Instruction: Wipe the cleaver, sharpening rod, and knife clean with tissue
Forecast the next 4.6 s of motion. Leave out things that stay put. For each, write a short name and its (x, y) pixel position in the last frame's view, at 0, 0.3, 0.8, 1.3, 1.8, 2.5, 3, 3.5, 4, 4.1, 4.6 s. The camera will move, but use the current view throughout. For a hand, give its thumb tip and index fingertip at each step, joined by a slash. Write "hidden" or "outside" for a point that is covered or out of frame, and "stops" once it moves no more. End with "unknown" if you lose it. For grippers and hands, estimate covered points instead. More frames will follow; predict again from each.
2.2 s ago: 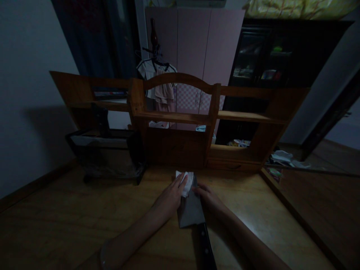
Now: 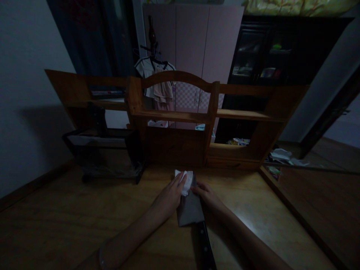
white tissue: (184, 181) (184, 181) (184, 181) (185, 181) (185, 181) (182, 179) (193, 184) (192, 180) (189, 179) (185, 179) (197, 192)
right hand: (192, 187)/(189, 184) (192, 187)/(188, 184) (191, 187)/(188, 184) (191, 188)/(188, 184) (191, 188)/(188, 184) (192, 187)/(189, 184) (198, 178)/(188, 179) (198, 181)/(189, 179) (197, 179)/(187, 183) (198, 178)/(190, 183) (202, 176)/(193, 183)

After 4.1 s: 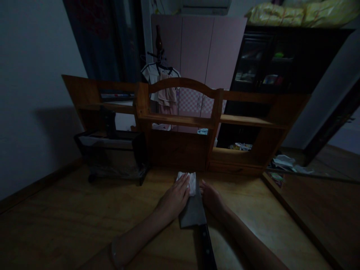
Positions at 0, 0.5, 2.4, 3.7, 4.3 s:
white tissue: (188, 182) (200, 196) (199, 200) (197, 196) (200, 199)
left hand: (190, 189)/(192, 177) (200, 206)/(208, 193) (201, 204)/(204, 202) (198, 205)/(206, 193) (202, 208)/(208, 196)

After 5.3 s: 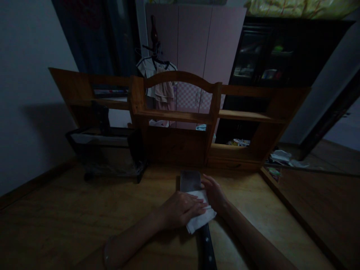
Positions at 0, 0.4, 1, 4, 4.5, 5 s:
white tissue: (198, 211) (193, 213) (184, 218) (164, 211) stops

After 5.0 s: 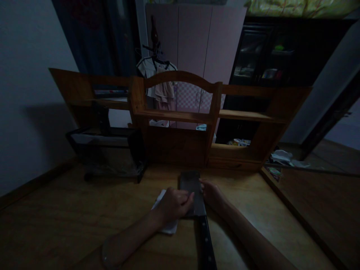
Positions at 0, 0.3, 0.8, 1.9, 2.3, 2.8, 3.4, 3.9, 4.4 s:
white tissue: (164, 211) (163, 203) (161, 201) stops
left hand: (192, 196)/(187, 206) (194, 198)/(189, 208) (195, 202)/(189, 211) (196, 204)/(192, 209) stops

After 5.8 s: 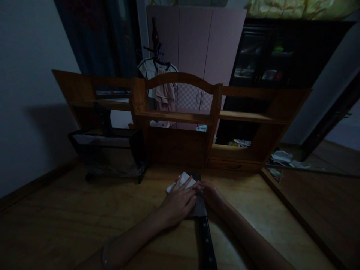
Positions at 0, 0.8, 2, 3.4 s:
white tissue: (182, 184) (188, 180) (195, 201) (195, 223)
cleaver with black handle: (199, 208) (195, 209) (197, 206) (196, 216)
left hand: (197, 198)/(204, 188) (193, 189)/(194, 174) (200, 215)/(206, 197) (198, 236)/(211, 218)
right hand: (199, 184)/(196, 186) (199, 183)/(191, 181) (207, 176)/(200, 183) (206, 178)/(203, 182)

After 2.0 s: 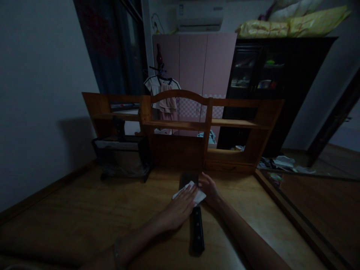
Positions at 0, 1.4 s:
white tissue: (191, 194) (189, 208)
cleaver with black handle: (193, 200) (192, 207)
left hand: (195, 206)/(200, 192) (191, 218)/(202, 205)

